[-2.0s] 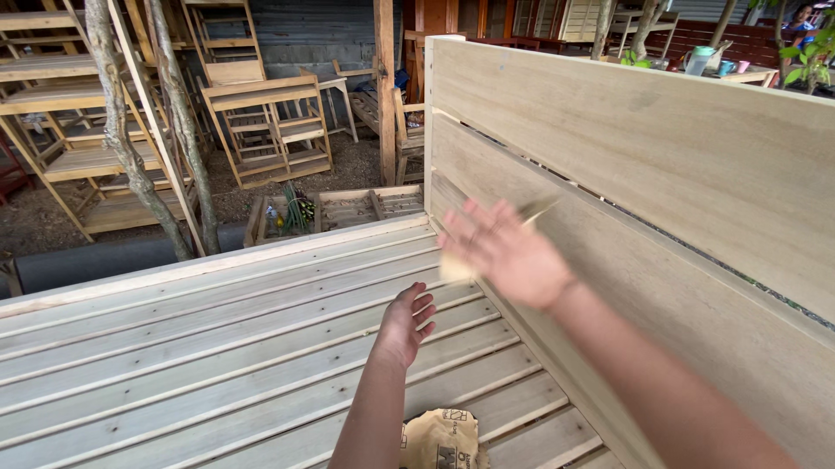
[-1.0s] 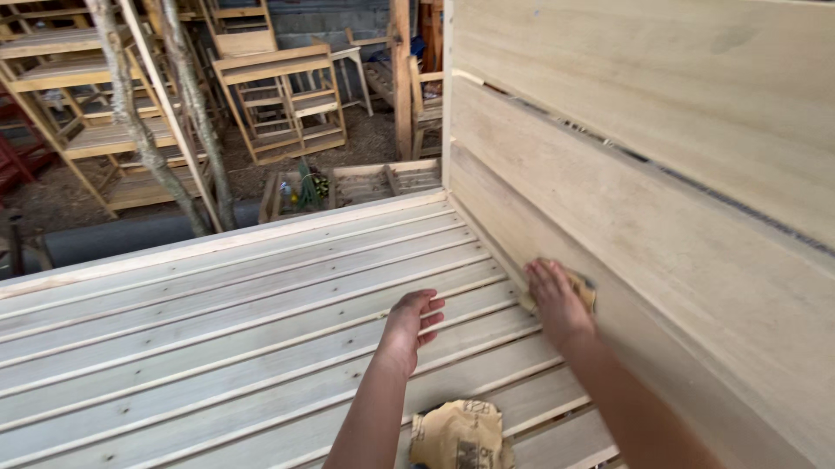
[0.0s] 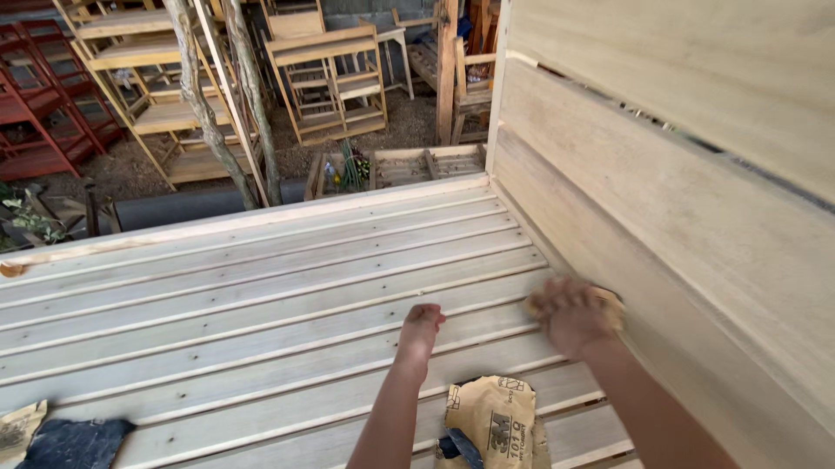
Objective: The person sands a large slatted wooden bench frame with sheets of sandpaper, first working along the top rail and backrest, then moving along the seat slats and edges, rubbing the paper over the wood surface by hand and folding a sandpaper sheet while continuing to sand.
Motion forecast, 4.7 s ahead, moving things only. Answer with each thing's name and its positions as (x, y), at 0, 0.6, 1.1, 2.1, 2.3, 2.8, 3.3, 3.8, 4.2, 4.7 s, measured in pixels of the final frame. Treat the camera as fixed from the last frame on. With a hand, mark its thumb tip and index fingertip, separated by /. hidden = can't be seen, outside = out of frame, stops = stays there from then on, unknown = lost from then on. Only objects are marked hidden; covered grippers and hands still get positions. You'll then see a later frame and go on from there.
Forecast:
folded sandpaper sheet, tan back and dark grit: (577, 306) (585, 374) (610, 396) outside outside outside outside outside outside outside
crumpled tan sandpaper with dark corner: (493, 423) (422, 468) outside outside stops
left hand: (439, 298)/(446, 298) (539, 437)/(523, 393) (409, 421)/(401, 385) outside outside outside outside outside outside outside
right hand: (542, 325)/(541, 301) (530, 393)/(536, 356) (540, 401)/(557, 362) outside/(590, 462) outside outside outside outside outside outside

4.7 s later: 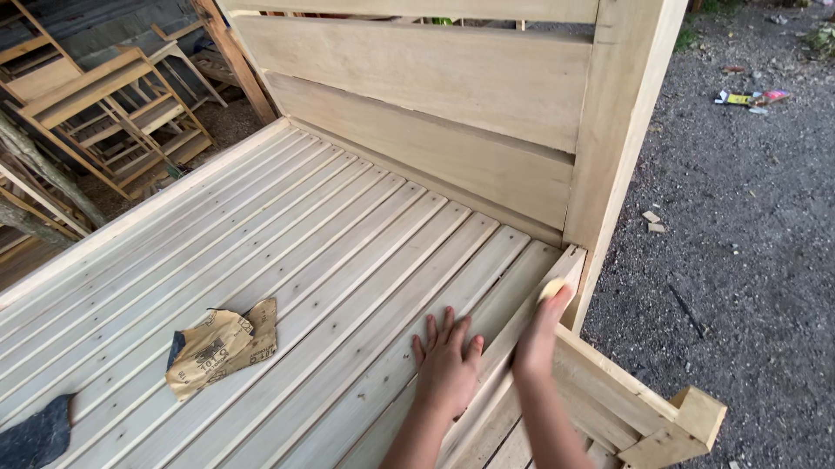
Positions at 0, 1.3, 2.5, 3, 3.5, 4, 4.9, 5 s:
folded sandpaper sheet, tan back and dark grit: (551, 294) (545, 308) (495, 337) (449, 403) (404, 452) (373, 460) outside outside
left hand: (477, 338)/(463, 317) (478, 337)/(467, 316) (461, 320)/(461, 310) (398, 411)/(372, 378) outside/(263, 448) outside outside outside
right hand: (547, 303)/(564, 289) (535, 328)/(560, 310) (499, 316)/(500, 302) (420, 395)/(432, 364) (365, 453)/(371, 400) (334, 457)/(354, 410) outside/(328, 422) outside/(318, 423)

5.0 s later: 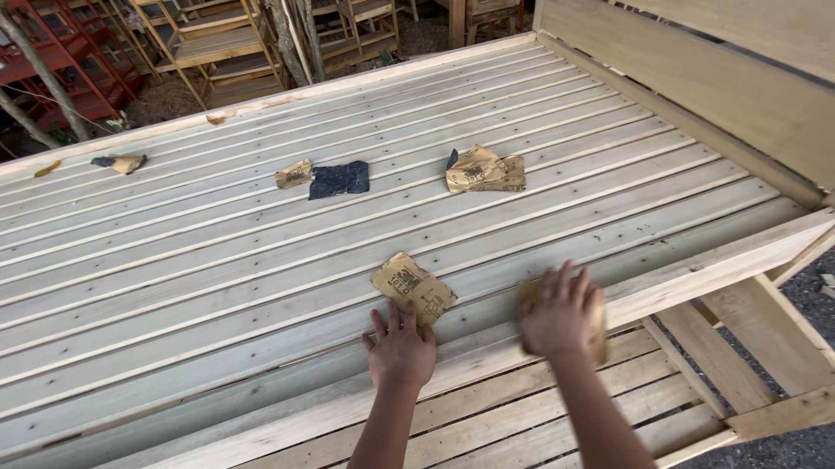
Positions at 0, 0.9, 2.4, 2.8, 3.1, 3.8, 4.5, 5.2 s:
folded sandpaper sheet, tan back and dark grit: (564, 317) (515, 270) (552, 362) (559, 360) (571, 351) (564, 348) (546, 339) (576, 338)
flat tan 3M sandpaper sheet: (414, 288) (409, 278) (531, 212) stops
left hand: (424, 326)/(406, 301) (437, 297)/(435, 275) (486, 302)/(465, 290) (481, 308)/(459, 289) (445, 314)/(425, 296) (451, 312)/(429, 292) (458, 307)/(437, 291) (459, 309)/(438, 295)
right hand: (520, 299)/(546, 269) (528, 266)/(516, 255) (536, 344)/(509, 305) (534, 340)/(514, 297) (528, 336)/(521, 294) (514, 334)/(502, 293) (505, 350)/(496, 309) (536, 339)/(525, 297)

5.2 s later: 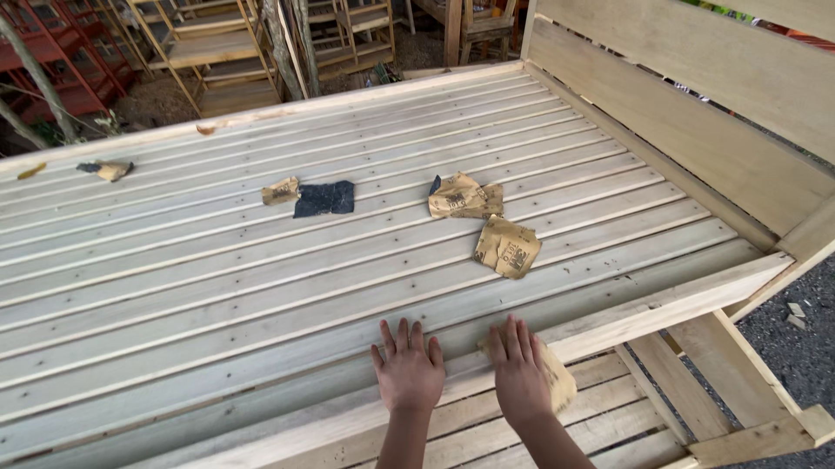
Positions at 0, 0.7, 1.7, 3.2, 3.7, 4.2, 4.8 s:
folded sandpaper sheet, tan back and dark grit: (544, 373) (554, 370) (548, 373) (559, 370) (564, 371) (575, 368) (597, 362)
left hand: (433, 341)/(415, 324) (435, 342)/(416, 327) (437, 342)/(416, 317) (449, 335)/(429, 310) stops
right hand: (507, 372)/(498, 330) (529, 369)/(502, 329) (516, 374)/(493, 333) (520, 375)/(491, 337) (529, 369)/(501, 328) (541, 366)/(515, 325) (550, 356)/(533, 311)

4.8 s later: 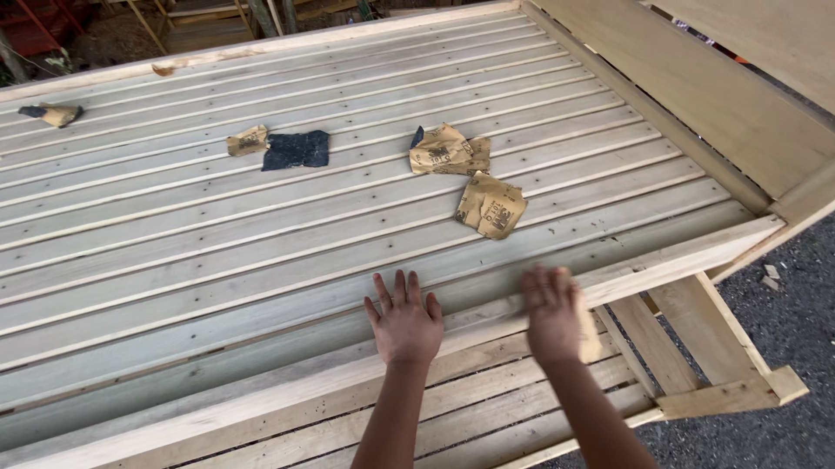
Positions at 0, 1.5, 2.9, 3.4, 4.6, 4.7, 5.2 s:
folded sandpaper sheet, tan back and dark grit: (574, 323) (550, 333) (550, 334) (497, 348) (498, 331) (475, 339) (506, 334)
left hand: (430, 297)/(409, 274) (430, 297)/(412, 272) (428, 296)/(410, 273) (423, 295)/(405, 270) (449, 316)/(440, 291) stops
right hand: (528, 316)/(514, 272) (518, 314)/(514, 272) (527, 324)/(520, 278) (481, 337)/(464, 294) (481, 335)/(511, 323) (477, 336)/(506, 322) (481, 344)/(505, 330)

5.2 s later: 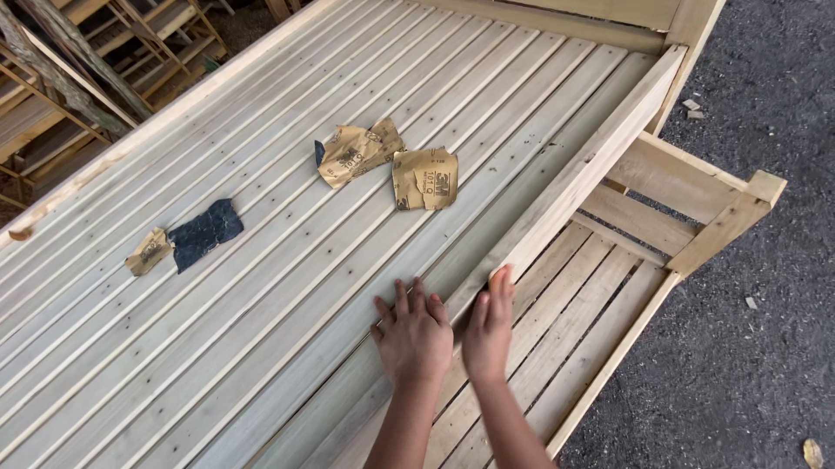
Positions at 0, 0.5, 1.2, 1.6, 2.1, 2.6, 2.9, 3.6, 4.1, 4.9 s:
folded sandpaper sheet, tan back and dark grit: (496, 281) (489, 286) (498, 265) (479, 295) (501, 286) (492, 296) (493, 290) (502, 276) (494, 286) (510, 264)
right hand: (479, 305)/(494, 279) (479, 298)/(493, 271) (482, 289)/(498, 260) (476, 297)/(492, 270) (492, 296)/(502, 277) (482, 297)/(492, 270) (483, 308)/(491, 274) (485, 309)/(496, 270) (485, 304)/(495, 265) (478, 304)/(491, 262)

